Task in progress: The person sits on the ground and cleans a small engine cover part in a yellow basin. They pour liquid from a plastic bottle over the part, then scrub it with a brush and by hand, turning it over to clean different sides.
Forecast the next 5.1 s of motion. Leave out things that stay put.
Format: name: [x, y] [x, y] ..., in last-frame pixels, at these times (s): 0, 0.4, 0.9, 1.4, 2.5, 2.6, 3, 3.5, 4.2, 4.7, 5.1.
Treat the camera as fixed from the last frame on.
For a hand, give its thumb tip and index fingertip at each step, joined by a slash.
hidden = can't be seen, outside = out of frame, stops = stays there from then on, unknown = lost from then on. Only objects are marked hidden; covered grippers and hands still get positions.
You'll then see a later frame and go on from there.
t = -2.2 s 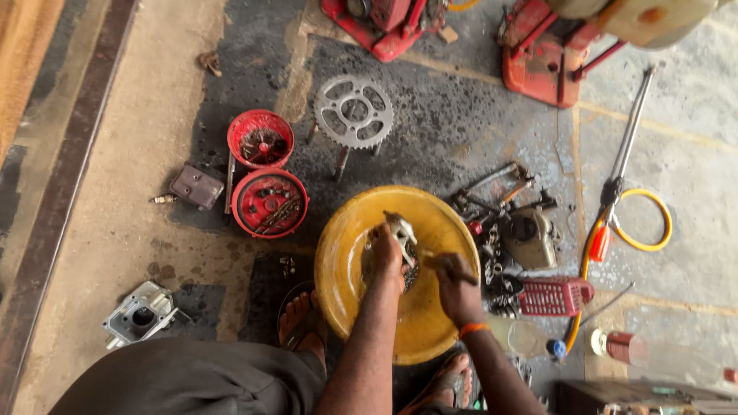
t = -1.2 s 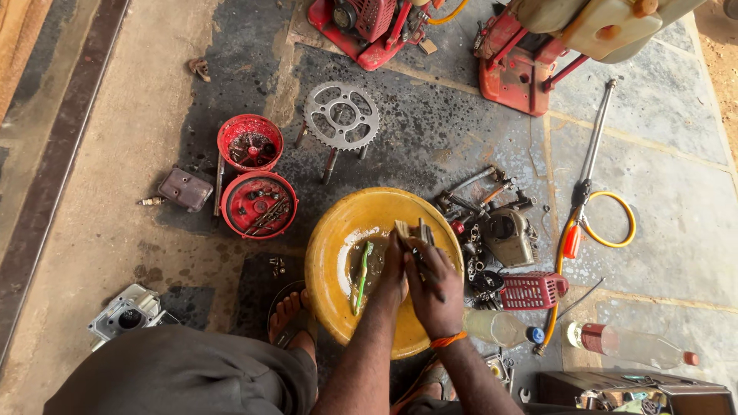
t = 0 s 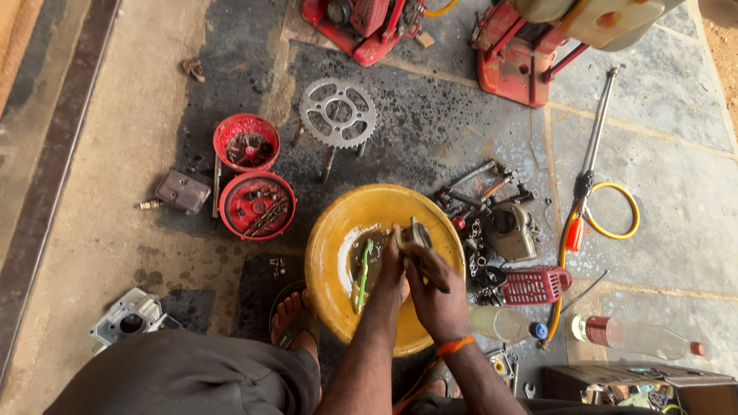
small silver metal engine cover: [415, 239] [410, 236] [402, 238] [398, 241] [385, 246] [386, 244] [382, 247] [397, 247] [391, 243] [387, 247] [389, 250]
dark-handled paintbrush: [423, 264] [430, 275] [417, 273] [428, 268] [427, 264] [416, 265] [443, 258] [426, 272] [425, 269] [422, 283] [429, 271]
left hand: [390, 218]/[413, 220] [392, 211]/[397, 220] [384, 218]/[387, 231] [393, 229]/[370, 232] [370, 229]/[386, 240] [376, 228]/[388, 238] [371, 224]/[387, 238] [377, 226]/[402, 237] [371, 224]/[390, 233] [366, 223]/[381, 228] [369, 228]/[375, 242]
right hand: [412, 266]/[415, 250] [421, 271]/[422, 258] [412, 272]/[409, 257] [417, 264]/[417, 251] [418, 262]/[422, 254] [407, 268]/[412, 260] [424, 253]/[424, 241] [411, 272]/[411, 258] [418, 269]/[420, 254] [410, 282]/[410, 269] [419, 272]/[421, 262]

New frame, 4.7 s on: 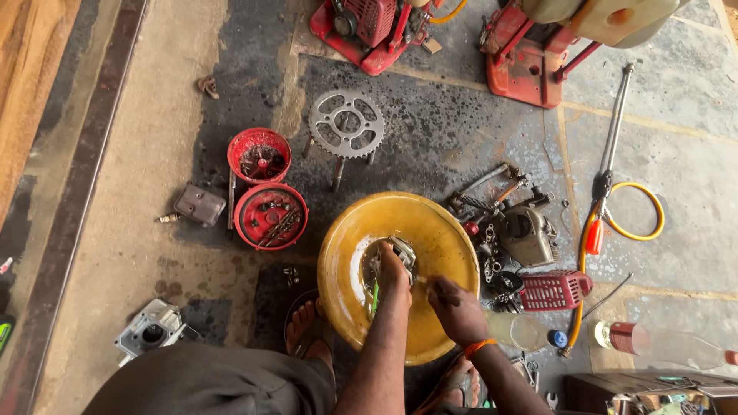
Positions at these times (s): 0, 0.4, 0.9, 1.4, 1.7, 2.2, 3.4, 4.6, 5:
small silver metal engine cover: [401, 255] [404, 258] [385, 249] [398, 243] [392, 244] [415, 258] [411, 264] [411, 260] [416, 259]
dark-handled paintbrush: [437, 290] [444, 279] [435, 283] [418, 285] [464, 262] [438, 282] [438, 276] [439, 283] [433, 282]
left hand: [379, 231]/[394, 236] [382, 236]/[389, 249] [367, 233]/[390, 241] [375, 222]/[403, 236] [369, 224]/[404, 239] [403, 239]/[424, 255] [405, 234]/[418, 253] [400, 238]/[416, 244] [401, 236]/[420, 242]
right hand: [425, 290]/[425, 277] [434, 280]/[436, 269] [435, 275]/[426, 274] [407, 281]/[418, 280] [459, 259]/[454, 248] [430, 283]/[430, 272] stops

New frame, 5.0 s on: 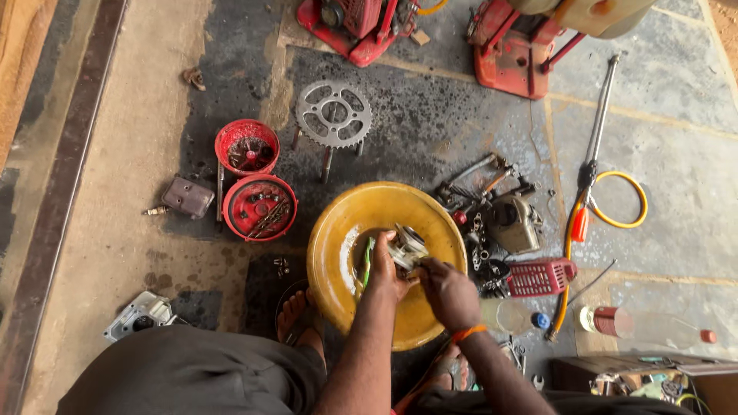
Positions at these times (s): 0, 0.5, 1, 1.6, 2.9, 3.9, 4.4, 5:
small silver metal engine cover: [406, 249] [409, 251] [404, 244] [401, 243] [394, 251] [408, 255] [395, 247] [382, 230]
dark-handled paintbrush: [422, 270] [428, 268] [428, 266] [423, 262] [424, 267] [442, 261] [429, 263] [437, 268]
left hand: [391, 226]/[410, 232] [398, 228]/[410, 236] [397, 220]/[404, 231] [393, 219]/[373, 240] [372, 223]/[400, 236] [389, 221]/[417, 241] [375, 218]/[386, 224] [351, 210]/[366, 211]
right hand: [419, 270]/[418, 260] [418, 268]/[419, 258] [423, 266]/[423, 256] [420, 269]/[422, 256] [415, 273]/[415, 265] [442, 254]/[436, 245] [444, 234]/[426, 245] [413, 258]/[412, 257]

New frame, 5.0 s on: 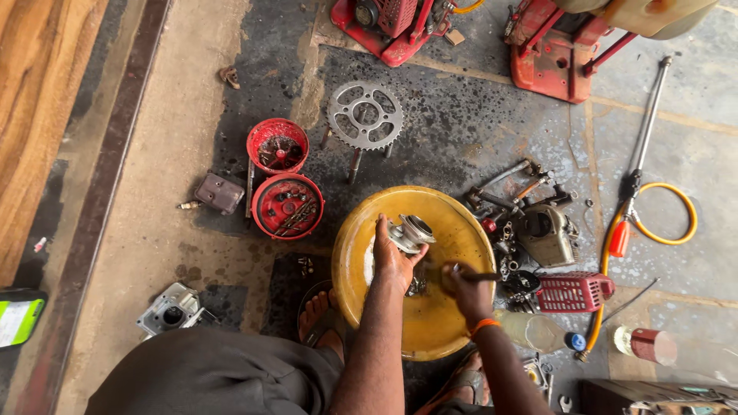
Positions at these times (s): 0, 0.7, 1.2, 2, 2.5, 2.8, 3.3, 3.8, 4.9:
small silver metal engine cover: [409, 234] [434, 263] [426, 255] [431, 251] [429, 257] [427, 262] [427, 255] [431, 246] [419, 250]
dark-handled paintbrush: [465, 277] [459, 262] [448, 274] [460, 277] [463, 279] [468, 279] [460, 283] [456, 282] [427, 289]
left hand: [379, 212]/[393, 214] [416, 223]/[422, 234] [414, 223]/[425, 239] [406, 224]/[428, 231] [403, 231]/[427, 235] [400, 243]/[430, 248] [415, 228]/[416, 248] [420, 222]/[379, 247] [402, 225]/[410, 234]
right hand: [440, 265]/[438, 263] [440, 262]/[441, 254] [436, 262]/[438, 254] [457, 284]/[453, 268] [452, 283]/[450, 266] [459, 284]/[457, 269] [456, 282]/[456, 268] [452, 273]/[453, 259] [418, 280]/[417, 273]

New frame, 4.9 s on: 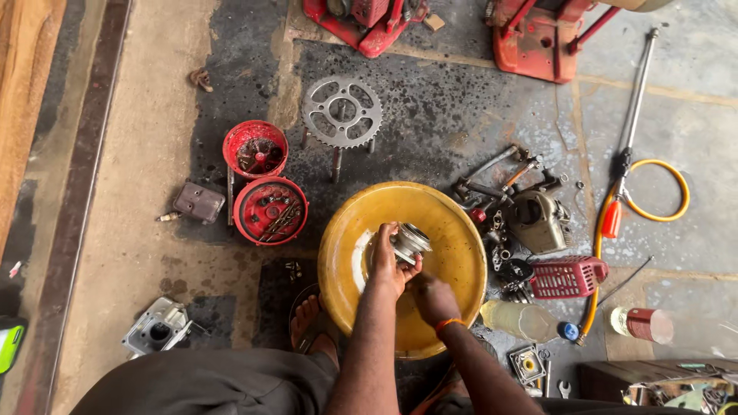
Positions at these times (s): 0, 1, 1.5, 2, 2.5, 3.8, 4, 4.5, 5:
small silver metal engine cover: [409, 243] [421, 244] [424, 244] [417, 246] [391, 254] [411, 252] [415, 258] [414, 253] [421, 251]
dark-handled paintbrush: [421, 282] [456, 274] [461, 281] [461, 272] [434, 277] [455, 270] [448, 270] [472, 266] [455, 263]
left hand: [390, 220]/[400, 228] [397, 220]/[422, 232] [401, 216]/[435, 226] [393, 226]/[425, 238] [367, 239]/[394, 245] [378, 240]/[423, 253] [381, 241]/[425, 253] [383, 234]/[427, 257] [402, 215]/[428, 244]
right hand: [411, 274]/[410, 267] [446, 280]/[438, 266] [449, 278]/[441, 264] [448, 271]/[447, 256] [419, 265]/[422, 260] [447, 270]/[442, 256] [447, 271]/[445, 258] [456, 264]/[456, 253] [446, 266]/[447, 248]

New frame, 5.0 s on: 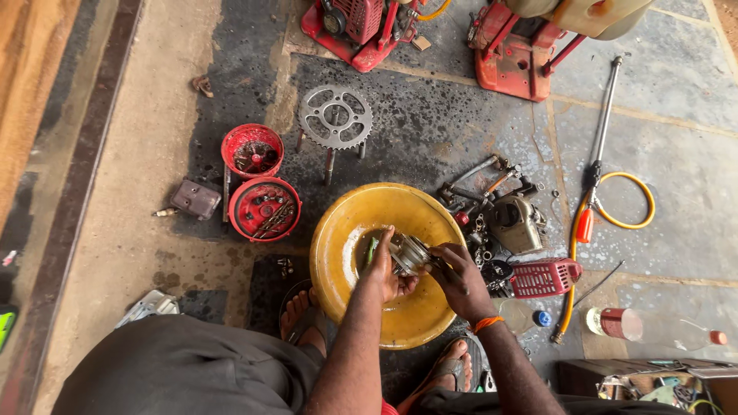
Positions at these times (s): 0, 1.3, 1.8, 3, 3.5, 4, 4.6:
small silver metal engine cover: [407, 255] [409, 259] [417, 264] [392, 260] [401, 264] [386, 269] [402, 270]
dark-handled paintbrush: [439, 265] [437, 257] [440, 258] [440, 270] [422, 267] [418, 270] [434, 272]
left hand: [389, 219]/[414, 250] [394, 231]/[406, 246] [406, 231]/[421, 246] [375, 233]/[388, 243] [395, 235]/[380, 259] [399, 238]/[369, 266] [394, 240]/[399, 258]
right hand: [431, 268]/[431, 251] [415, 261]/[409, 250] [425, 259]/[421, 255] [418, 259]/[418, 256] [415, 270]/[413, 260] [419, 272]/[417, 264] [421, 271]/[419, 265]

